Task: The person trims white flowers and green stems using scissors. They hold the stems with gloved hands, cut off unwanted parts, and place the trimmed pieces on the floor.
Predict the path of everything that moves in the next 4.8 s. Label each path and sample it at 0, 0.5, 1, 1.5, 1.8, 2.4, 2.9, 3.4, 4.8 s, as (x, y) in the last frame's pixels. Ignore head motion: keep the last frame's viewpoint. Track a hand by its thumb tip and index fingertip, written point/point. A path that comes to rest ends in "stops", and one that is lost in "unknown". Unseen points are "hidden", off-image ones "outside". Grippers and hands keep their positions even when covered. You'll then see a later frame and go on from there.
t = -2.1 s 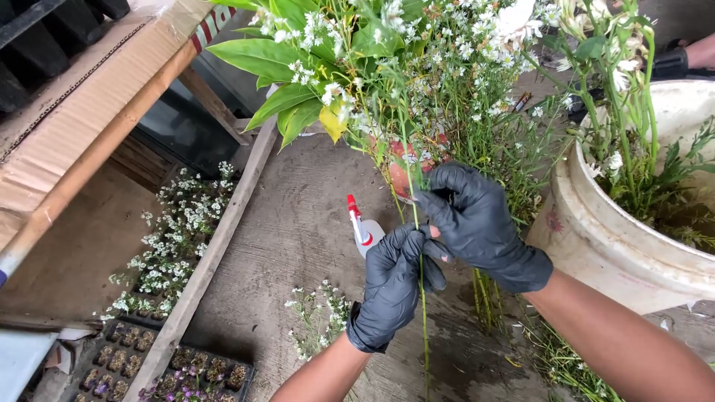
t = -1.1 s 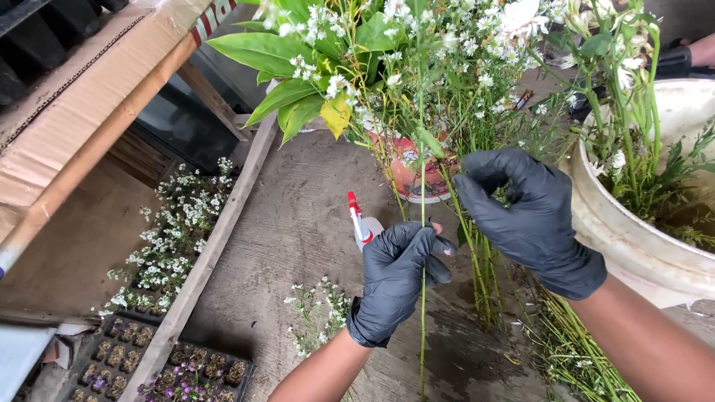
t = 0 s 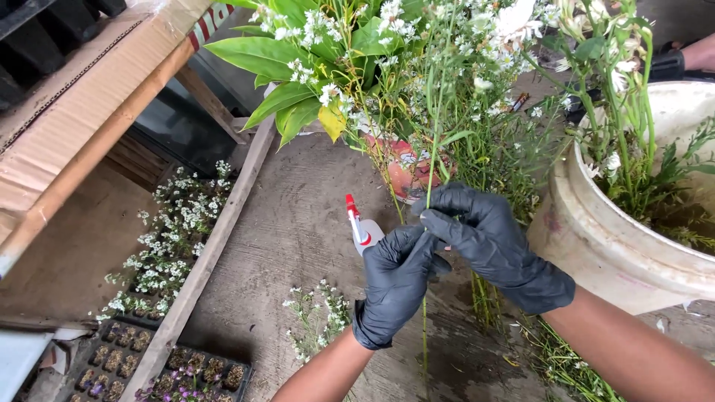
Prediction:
long green stem with small white flowers: (430, 184) (423, 180) (410, 175) (422, 175) (424, 174) (426, 174) (425, 177) (409, 173) (407, 173)
left hand: (434, 237)/(436, 232) (428, 202)/(406, 176) (421, 191)/(412, 186) (424, 202)/(416, 194) (423, 205)/(416, 192) (421, 208)/(418, 191) (422, 209)/(420, 204) (420, 198)/(413, 201) (416, 203)/(414, 205)
right hand: (425, 217)/(415, 205) (417, 221)/(414, 212) (417, 218)/(418, 205) (426, 194)/(437, 178) (430, 191)/(436, 184) (431, 186)/(434, 193) (429, 192)/(429, 194) (456, 212)/(455, 204) (477, 225)/(511, 240)

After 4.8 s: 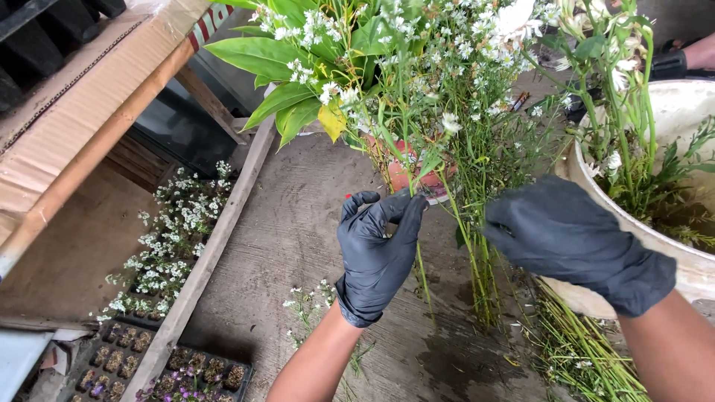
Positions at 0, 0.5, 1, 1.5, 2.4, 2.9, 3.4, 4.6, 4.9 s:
right hand: (478, 226)/(513, 241) (463, 201)/(463, 194) (481, 197)/(474, 168) (428, 199)/(436, 194) (484, 235)/(493, 221) (440, 196)/(443, 189) (430, 185)/(429, 180) stops

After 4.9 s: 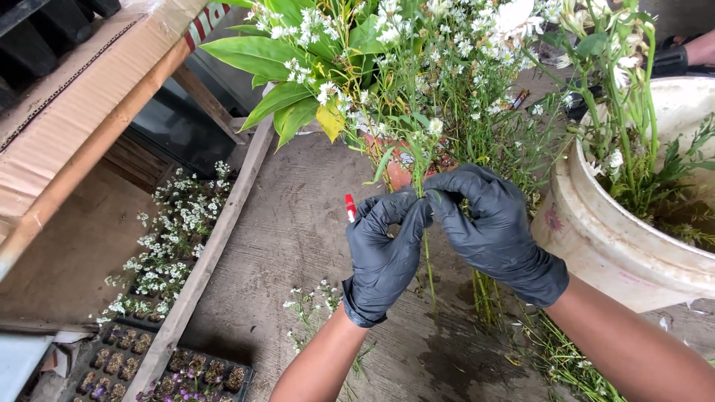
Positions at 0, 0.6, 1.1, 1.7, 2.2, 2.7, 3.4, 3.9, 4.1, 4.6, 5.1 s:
long green stem with small white flowers: (419, 179) (419, 179) (431, 182) (432, 184) (434, 183) (431, 184) (422, 182) (426, 183) (425, 183) (433, 184) (432, 184)
left hand: (429, 204)/(420, 195) (426, 205)/(420, 199) (435, 210)/(439, 210) (435, 212)/(437, 211) (437, 213)/(434, 209) (435, 207)/(444, 224) (429, 205)/(437, 211) (431, 208)/(431, 214) stops
right hand: (432, 184)/(429, 176) (477, 185)/(475, 175) (480, 184)/(460, 143) (446, 169)/(440, 152) (446, 173)/(449, 154) (438, 189)/(444, 182) (492, 240)/(485, 225) (454, 188)/(460, 170) (463, 184)/(473, 170) (448, 172)/(452, 159) (449, 177)/(448, 174)

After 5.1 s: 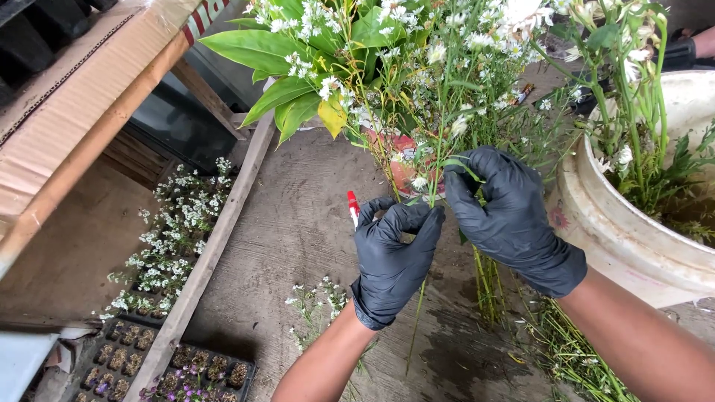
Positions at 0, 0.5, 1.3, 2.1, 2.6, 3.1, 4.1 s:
left hand: (437, 211)/(429, 212) (435, 203)/(437, 208) (436, 212)/(431, 211) (440, 215)/(439, 215) stops
right hand: (453, 173)/(451, 170) (466, 230)/(500, 241) (447, 176)/(442, 164) (453, 172)/(453, 161) (444, 174)/(457, 151) (453, 168)/(447, 150) (455, 172)/(469, 155)

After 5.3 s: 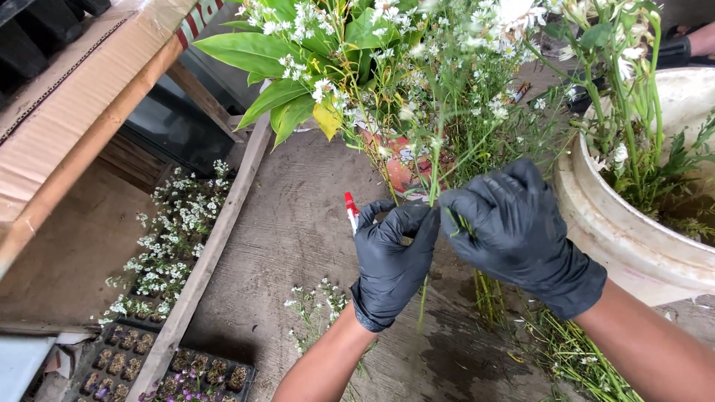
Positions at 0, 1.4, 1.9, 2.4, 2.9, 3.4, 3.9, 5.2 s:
long green stem with small white flowers: (433, 181) (455, 184) (431, 193) (428, 191) (431, 191) (430, 190) (434, 192) (420, 209)
left hand: (435, 211)/(434, 212) (448, 231)/(434, 203) (436, 224)/(434, 198) (428, 221)/(434, 206) (402, 213)/(414, 196) (416, 215)/(415, 196) (402, 209)/(411, 191) (427, 201)/(419, 198)
right hand: (448, 202)/(447, 193) (462, 200)/(457, 181) (442, 232)/(426, 217) (452, 212)/(441, 203) (460, 187)/(451, 171) (452, 210)/(448, 205) (457, 206)/(443, 200) (449, 260)/(442, 257)

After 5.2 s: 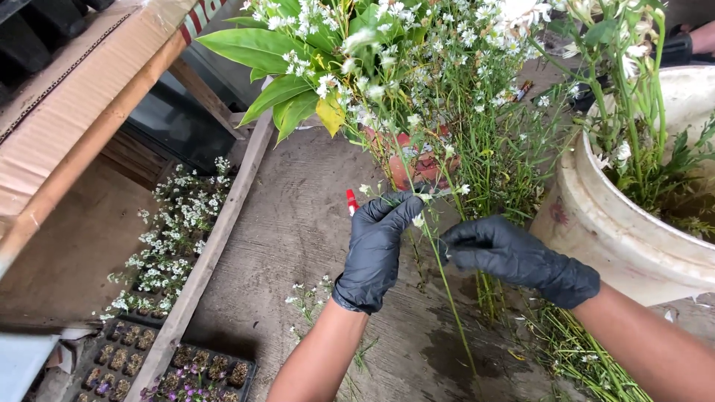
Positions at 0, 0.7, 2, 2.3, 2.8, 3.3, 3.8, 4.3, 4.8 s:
long green stem with small white flowers: (420, 207) (420, 209) (399, 245) (385, 249) (352, 249) (304, 252) (309, 261) (313, 265) (316, 266)
left hand: (427, 199)/(419, 196) (427, 201)/(423, 190) (403, 256)/(401, 245) (401, 254)/(398, 241) (362, 241)/(363, 233) (315, 254)/(308, 244) (316, 268)/(313, 257) (322, 268)/(318, 268) (326, 270)/(319, 274)
right hand: (448, 258)/(442, 255) (441, 251)/(440, 238) (407, 257)/(404, 249) (395, 258)/(397, 249) (392, 275)/(390, 271) (425, 333)/(422, 324) outside outside outside

